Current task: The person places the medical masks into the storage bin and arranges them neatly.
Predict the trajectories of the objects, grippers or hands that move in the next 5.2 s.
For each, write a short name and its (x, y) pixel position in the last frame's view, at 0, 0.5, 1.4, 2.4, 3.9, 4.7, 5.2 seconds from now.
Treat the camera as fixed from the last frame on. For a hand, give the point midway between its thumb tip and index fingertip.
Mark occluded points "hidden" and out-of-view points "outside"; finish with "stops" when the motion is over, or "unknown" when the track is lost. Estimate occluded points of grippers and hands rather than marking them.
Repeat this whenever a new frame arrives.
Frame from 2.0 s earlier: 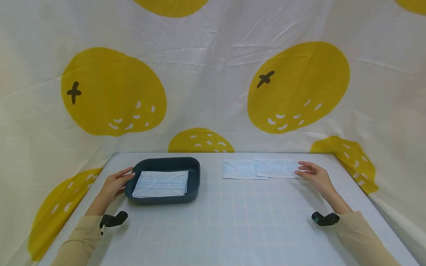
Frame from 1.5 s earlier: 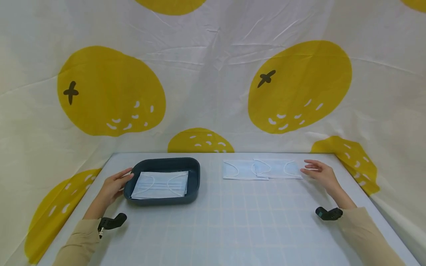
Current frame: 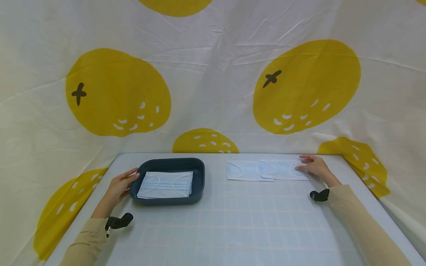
light blue medical mask: (284, 170) (283, 171) (284, 172) (284, 175) (280, 175) (258, 177) (246, 175)
right hand: (299, 163) (299, 165) (301, 169) (310, 168) (308, 169) (284, 168) (271, 167)

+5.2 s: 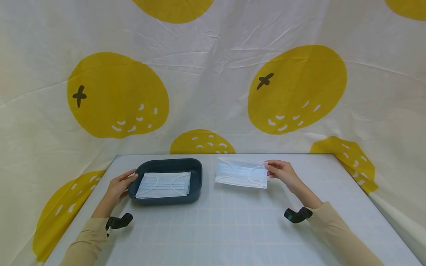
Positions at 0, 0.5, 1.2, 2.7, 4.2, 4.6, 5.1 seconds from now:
light blue medical mask: (242, 174) (226, 173) (199, 175) (166, 178) (163, 183) stops
right hand: (266, 165) (250, 165) (223, 166) (187, 166) (182, 173) (182, 171) (190, 167)

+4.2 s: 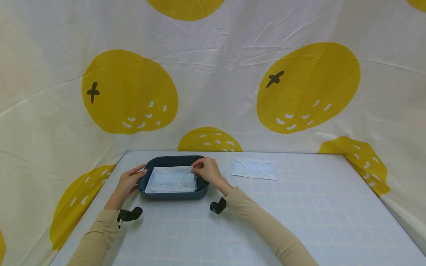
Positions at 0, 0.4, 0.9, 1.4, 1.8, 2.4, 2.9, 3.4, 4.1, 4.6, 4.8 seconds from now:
right hand: (190, 170) (191, 168) (198, 164) (212, 163) (225, 165) (243, 169) (262, 171) (276, 168) (274, 162) stops

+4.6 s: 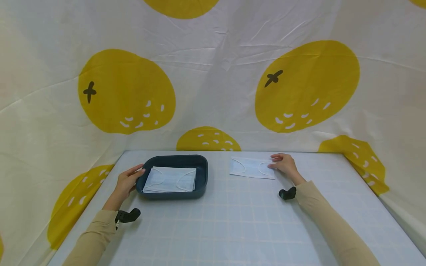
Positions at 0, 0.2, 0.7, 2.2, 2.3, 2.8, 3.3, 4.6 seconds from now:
light blue medical mask: (252, 168) (252, 168) (252, 167) (254, 171) (254, 171) (253, 173) (251, 173) (221, 171)
right hand: (271, 162) (271, 163) (269, 164) (274, 165) (274, 165) (275, 166) (273, 165) (244, 161)

